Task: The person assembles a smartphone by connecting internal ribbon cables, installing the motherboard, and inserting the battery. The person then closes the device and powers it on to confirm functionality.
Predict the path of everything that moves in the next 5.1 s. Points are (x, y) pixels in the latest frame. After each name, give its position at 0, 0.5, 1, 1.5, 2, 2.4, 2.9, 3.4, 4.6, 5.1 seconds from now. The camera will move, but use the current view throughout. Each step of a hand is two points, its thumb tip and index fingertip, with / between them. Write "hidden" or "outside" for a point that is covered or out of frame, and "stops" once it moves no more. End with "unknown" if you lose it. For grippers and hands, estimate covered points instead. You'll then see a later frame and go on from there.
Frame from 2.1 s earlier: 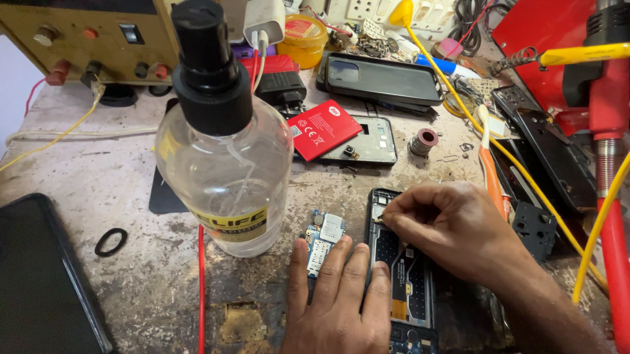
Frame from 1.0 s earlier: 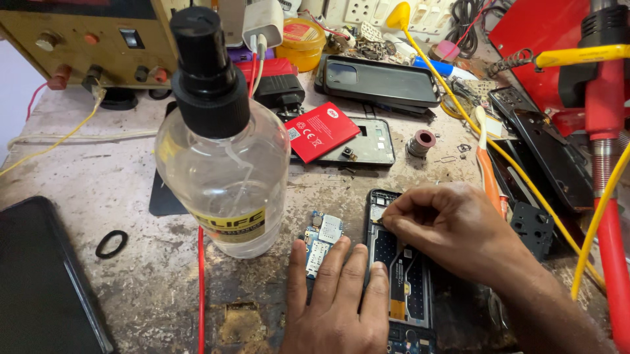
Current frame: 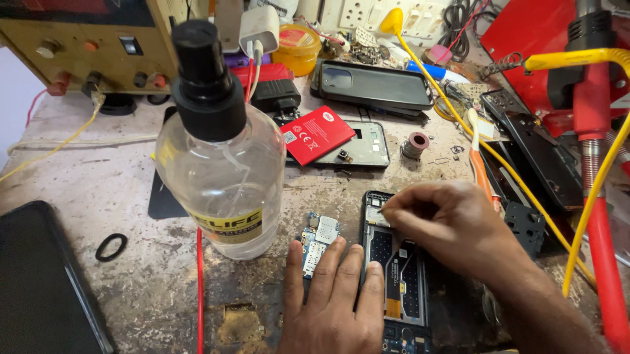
opened black smartphone frame: (397, 275) (410, 297) (410, 297) (410, 297) (410, 297) (410, 297) (410, 297) (410, 297) (408, 286) (408, 289)
blue motherboard with silver shields: (318, 242) (318, 242) (320, 255) (399, 204) (397, 207) (397, 206) (399, 211) (399, 208) (397, 215) (396, 218)
left hand: (373, 288)/(370, 266) outside/(362, 284) (321, 296)/(296, 253) (422, 235)/(397, 198) (370, 231)/(363, 186) (383, 214)/(380, 174) (380, 215)/(381, 187) (381, 211)/(382, 178) (381, 212)/(382, 188) (382, 232)/(377, 198)
right hand: (390, 215)/(390, 211) (414, 216)/(416, 203) (342, 243)/(346, 235) (442, 222)/(419, 209) (432, 205)/(421, 192) (425, 202)/(416, 191) (428, 207)/(416, 198) (429, 201)/(418, 193) (423, 214)/(414, 206) (420, 215)/(412, 208)

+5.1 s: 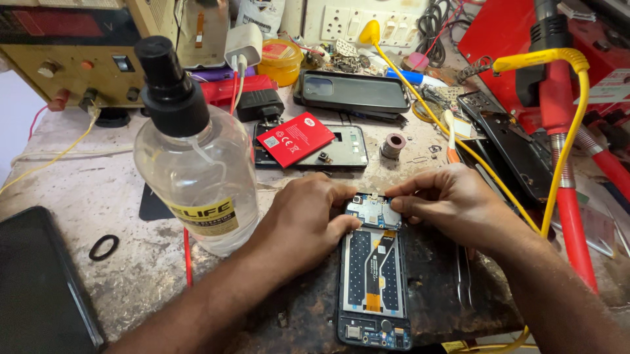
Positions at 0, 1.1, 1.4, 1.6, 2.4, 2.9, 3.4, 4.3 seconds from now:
left hand: (357, 223)/(353, 192) (360, 237)/(347, 185) (360, 233)/(350, 209) (359, 237)/(348, 219) (360, 234)/(353, 209) (358, 237)/(358, 219) (354, 234)/(362, 226) (419, 277)/(349, 205)
right hand: (395, 207)/(389, 202) (391, 199)/(393, 203) (391, 195)/(394, 199) (391, 198)/(392, 198) (389, 203)/(397, 204) (415, 211)/(408, 198) (420, 226)/(407, 206) (478, 256)/(489, 248)

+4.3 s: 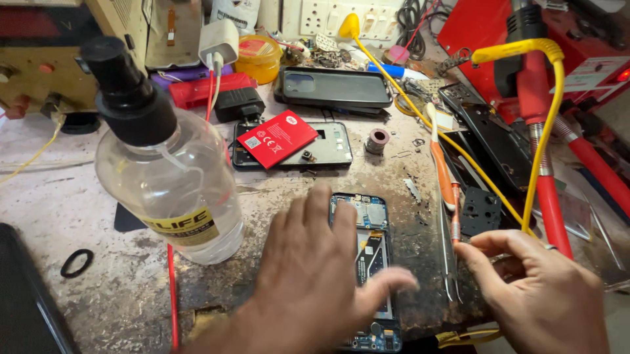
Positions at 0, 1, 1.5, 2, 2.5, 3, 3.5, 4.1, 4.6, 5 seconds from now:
opened black smartphone frame: (368, 264) (330, 241) (325, 240) (324, 238) (327, 236) (325, 238) (327, 240) (321, 237) (323, 237) (324, 230)
blue motherboard with silver shields: (364, 211) (375, 224) (375, 224) (371, 222) (374, 219) (371, 220) (374, 222) (370, 223) (372, 229) (371, 217)
curved metal tweezers: (447, 246) (447, 246) (447, 246) (447, 246) (447, 246) (447, 246) (447, 246) (429, 212) (454, 202) (480, 191)
left hand: (410, 282)/(336, 210) (358, 293)/(356, 265) (340, 293)/(361, 261) (355, 287)/(365, 258) (355, 285)/(360, 264) (361, 288)/(371, 257) (362, 285)/(371, 254) (363, 279)/(367, 258) (356, 281)/(365, 262) (353, 267)/(363, 253)
right hand: (466, 256)/(477, 247) (397, 264)/(388, 249) (395, 259)/(387, 250) (384, 262)/(386, 251) (388, 261)/(387, 249) (391, 263)/(386, 248) (394, 269)/(392, 252) (436, 253)/(453, 231) (491, 229)/(497, 196) (438, 242)/(445, 214)

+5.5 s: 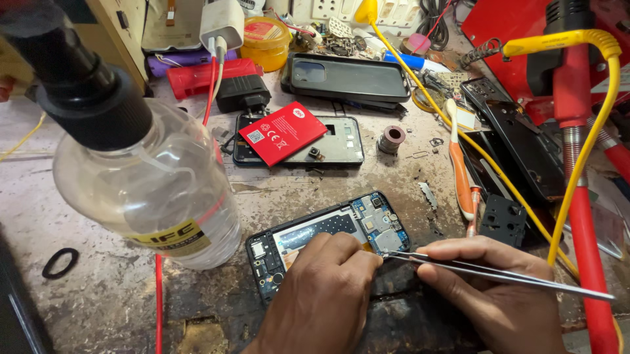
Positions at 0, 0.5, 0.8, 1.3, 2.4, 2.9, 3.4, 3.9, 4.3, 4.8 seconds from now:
curved metal tweezers: (497, 275) (497, 281) (498, 279) (506, 275) (507, 281) (504, 281) (505, 293) (500, 300) (502, 300) (497, 303)
left hand: (366, 276)/(375, 265) (363, 277)/(374, 264) (360, 279)/(379, 260) (364, 277)/(379, 260) (368, 276)/(382, 254) (368, 278)/(383, 254) (366, 276)/(382, 255) (367, 279)/(378, 257) stops

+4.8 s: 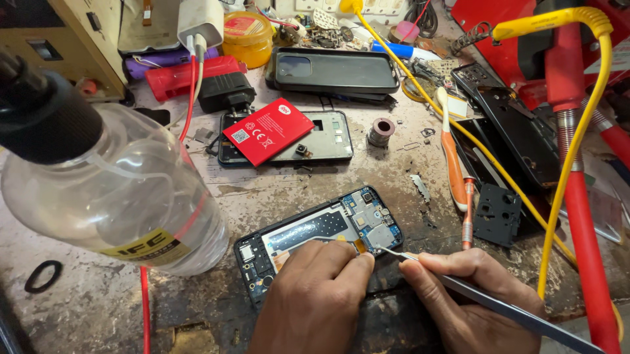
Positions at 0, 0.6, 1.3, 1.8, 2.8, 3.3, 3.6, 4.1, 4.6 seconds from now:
opened black smartphone frame: (318, 236) (319, 236) (319, 234) (320, 232) (317, 231) (320, 232) (316, 236) (338, 255) (373, 257)
blue motherboard with silver shields: (371, 219) (372, 220) (372, 219) (373, 219) (371, 221) (374, 223) (370, 224) (370, 230) (375, 184)
curved metal tweezers: (492, 302) (492, 306) (489, 309) (491, 303) (491, 306) (490, 311) (544, 288) (442, 226) (427, 181)
left hand: (358, 279)/(366, 255) (357, 279)/(367, 258) (364, 273)/(355, 262) (366, 275)/(357, 266) (359, 279)/(360, 261) (361, 283)/(352, 261) (365, 289)/(356, 254) (355, 300)/(316, 204) (383, 248)/(362, 211)
right hand: (414, 268)/(426, 260) (416, 270)/(427, 263) (411, 275)/(423, 270) (417, 269)/(427, 260) (417, 269)/(430, 267) (414, 272)/(427, 266) (512, 266)/(484, 272) (448, 271)/(467, 254) (413, 244)/(415, 208)

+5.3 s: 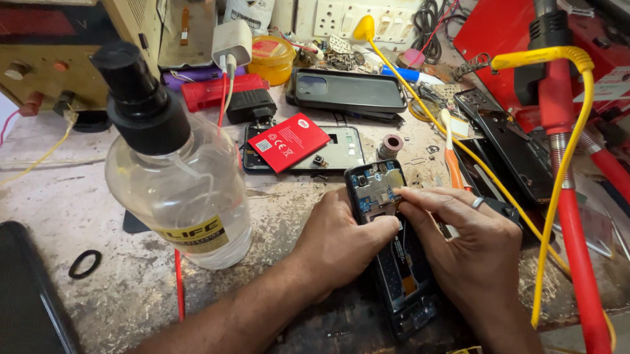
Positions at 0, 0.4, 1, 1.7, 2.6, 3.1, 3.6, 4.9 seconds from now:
left hand: (392, 222)/(399, 213) (388, 219)/(392, 219) (392, 216)/(396, 216) (388, 214)/(394, 211) (386, 221)/(382, 225) (390, 215)/(379, 226) (389, 226)/(398, 224) (383, 202)/(393, 216)
right hand: (407, 206)/(409, 186) (403, 217)/(399, 193) (410, 231)/(399, 203) (410, 216)/(410, 188) (409, 232)/(395, 208) (408, 234)/(391, 209) (430, 230)/(412, 204) (389, 281)/(427, 216)

